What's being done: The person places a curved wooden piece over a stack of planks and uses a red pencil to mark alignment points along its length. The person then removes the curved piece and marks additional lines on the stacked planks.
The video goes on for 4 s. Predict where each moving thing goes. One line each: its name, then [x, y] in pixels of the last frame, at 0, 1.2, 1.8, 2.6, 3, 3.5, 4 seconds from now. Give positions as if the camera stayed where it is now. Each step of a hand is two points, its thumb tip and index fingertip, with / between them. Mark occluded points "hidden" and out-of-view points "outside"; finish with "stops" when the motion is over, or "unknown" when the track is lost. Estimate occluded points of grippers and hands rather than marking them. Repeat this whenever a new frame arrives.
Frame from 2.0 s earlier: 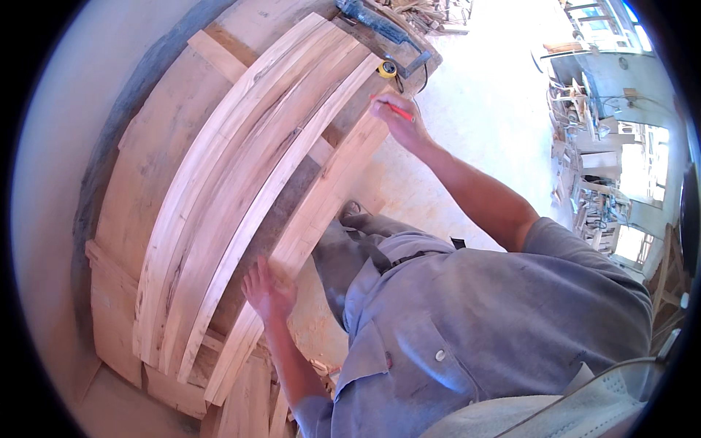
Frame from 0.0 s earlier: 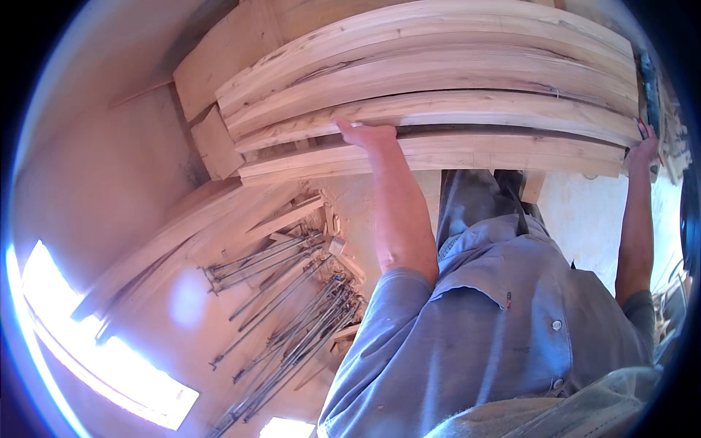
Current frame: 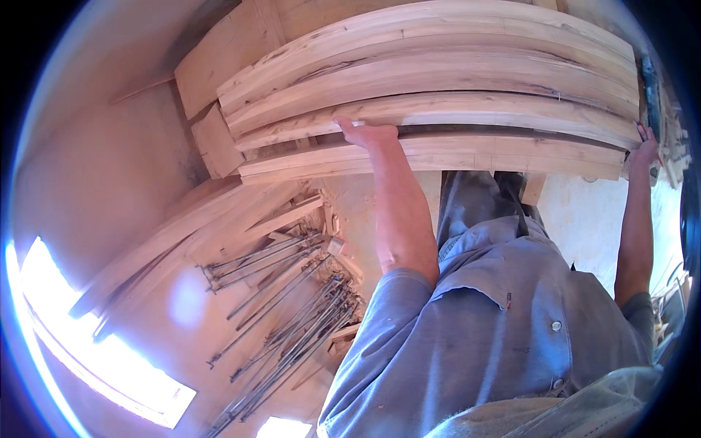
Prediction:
red carpenter pencil: hidden [640, 140] [480, 138] [481, 144] [483, 142] [487, 155] [496, 94]
wooden plank with dark streaks: [449, 108] [492, 100] [458, 99] [456, 104] [456, 104] [456, 104] [443, 104]
left hand: [334, 118]/[348, 105] [365, 107]/[331, 106] [401, 114]/[407, 82] [407, 116]/[402, 79] [405, 114]/[400, 76] [407, 114]/[401, 77] [412, 117]/[403, 78]
right hand: [645, 125]/[643, 121] [628, 119]/[634, 118] [468, 132]/[468, 120] [468, 133]/[472, 127] [471, 131]/[475, 122] [475, 148]/[479, 136] [491, 97]/[494, 87]

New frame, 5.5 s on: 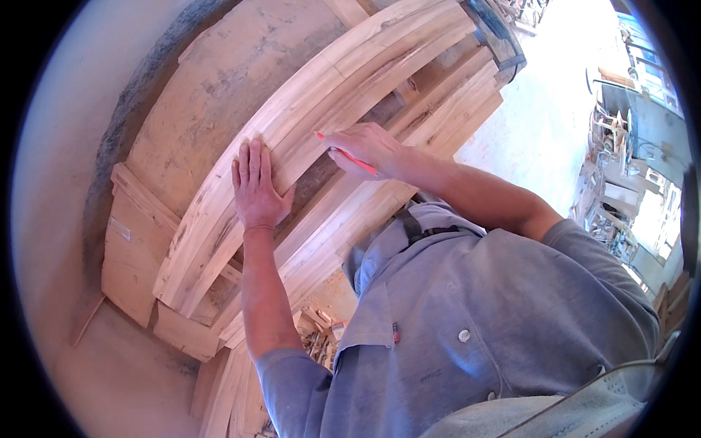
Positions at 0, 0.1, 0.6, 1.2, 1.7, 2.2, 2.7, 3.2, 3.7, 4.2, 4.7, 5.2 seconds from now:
red carpenter pencil: [349, 155] [354, 156] [338, 164] [336, 111] [342, 107] [335, 95] [436, 174] [472, 193] [474, 210] [480, 188] [487, 161] [493, 131]
long pale wooden piece: [364, 221] [364, 221] [364, 221] [364, 221] [364, 221] [364, 221] [364, 221] [364, 221] [364, 221] [349, 165] [380, 174] [393, 174]
left hand: [290, 185]/[265, 143] [291, 184]/[266, 143] [290, 184]/[267, 144] [290, 183]/[262, 151] [291, 183]/[264, 152] [289, 183]/[265, 155] [285, 180]/[262, 152] [366, 217]/[347, 196] [348, 242]/[334, 220] [286, 266]/[283, 265] [289, 257]/[291, 249] [291, 276]/[290, 267]
right hand: [332, 153]/[328, 143] [335, 152]/[332, 143] [328, 160]/[327, 155] [316, 111]/[313, 106] [321, 103]/[316, 103] [322, 93]/[315, 92] [422, 168]/[418, 164] [466, 188]/[459, 184] [468, 200]/[459, 202] [455, 127]/[456, 130] [450, 111]/[449, 110] [480, 119]/[478, 112]

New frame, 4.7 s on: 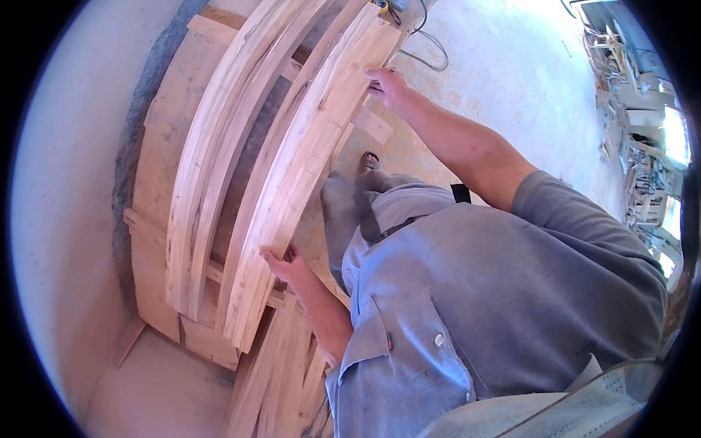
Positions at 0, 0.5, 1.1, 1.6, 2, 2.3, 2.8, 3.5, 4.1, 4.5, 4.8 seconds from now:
red carpenter pencil: [415, 100] [400, 65] [402, 49] [404, 37] [405, 28] outside [425, 4] [408, 67] [455, 57] [459, 49] [457, 40]
metal try square: outside outside outside outside outside outside outside [345, 38] [376, 18] stops
long pale wooden piece: [315, 157] [313, 151] [278, 143] [285, 110] stops
left hand: [259, 253]/[268, 248] [258, 269]/[261, 262] [287, 240]/[288, 238] [288, 163]/[275, 148] [310, 125]/[296, 109] [359, 122]/[349, 104] [399, 54]/[389, 48] [291, 48]/[302, 59] [308, 33]/[290, 42] stops
right hand: [363, 70]/[367, 71] [375, 60]/[374, 56] [397, 122]/[396, 124] [423, 92]/[424, 93] [410, 25]/[407, 17] [403, 11]/[395, 6] [422, 9]/[418, 1] [389, 64]/[396, 66] [437, 52]/[440, 54] [440, 39]/[441, 45] [446, 26]/[434, 37]

